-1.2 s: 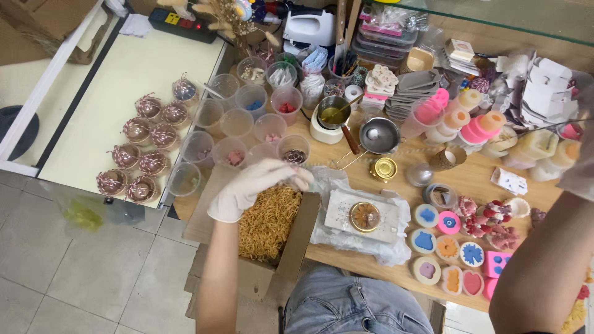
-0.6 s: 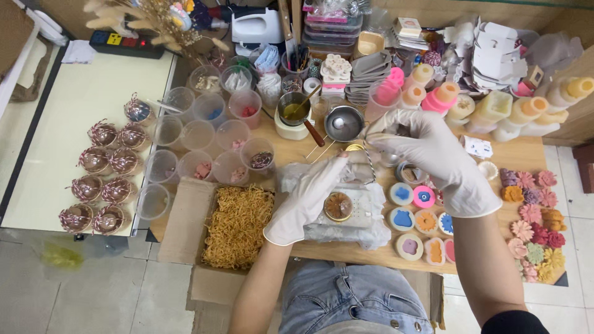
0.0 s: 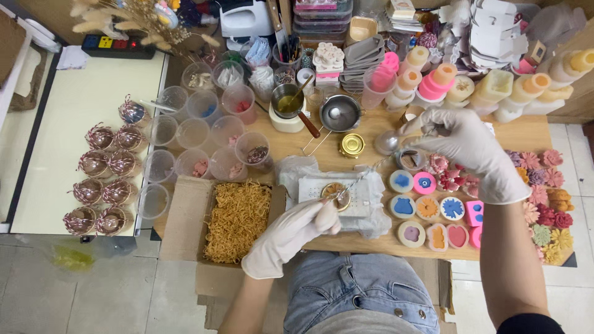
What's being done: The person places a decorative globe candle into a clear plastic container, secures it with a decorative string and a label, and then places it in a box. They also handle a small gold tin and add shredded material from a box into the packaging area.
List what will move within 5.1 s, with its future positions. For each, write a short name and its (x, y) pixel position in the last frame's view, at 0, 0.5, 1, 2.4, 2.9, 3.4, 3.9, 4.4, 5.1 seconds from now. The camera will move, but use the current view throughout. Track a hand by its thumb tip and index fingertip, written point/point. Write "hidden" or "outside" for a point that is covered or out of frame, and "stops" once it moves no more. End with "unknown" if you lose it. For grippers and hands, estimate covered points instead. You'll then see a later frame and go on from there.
globe candle with clear dome and gold base: (336, 196) (336, 196) (336, 196) (336, 196) (337, 195) (336, 195) (340, 196) (348, 210) (321, 188)
green and white twisted string: (366, 173) (373, 196) (393, 194) (361, 213) (360, 217) (346, 220) (342, 220) (373, 200) (333, 206)
left hand: (317, 203)/(324, 222) (268, 230)/(260, 249) (300, 235)/(290, 254) (316, 206)/(313, 207) (334, 188)/(322, 180) (339, 193)/(329, 183) (341, 192)/(334, 179) (345, 205)/(340, 189) (318, 184)/(307, 180)
right hand: (410, 142)/(417, 136) (479, 153)/(471, 160) (542, 124)/(535, 143) (350, 185)/(351, 176) (348, 186)/(349, 178) (348, 215)/(340, 177) (347, 216)/(339, 177) (363, 185)/(359, 185) (344, 214)/(345, 204)

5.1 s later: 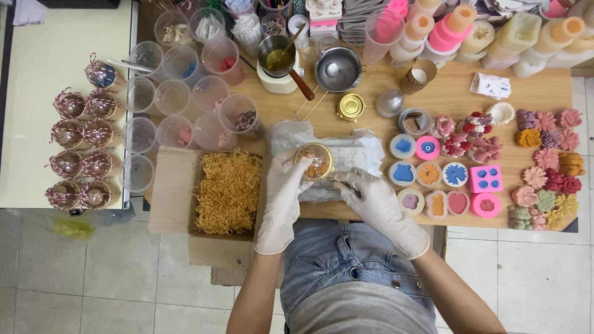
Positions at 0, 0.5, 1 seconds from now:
green and white twisted string: (327, 181) (327, 188) (331, 193)
right hand: (338, 189)/(340, 178) (340, 200)/(338, 188) (326, 220)/(332, 198)

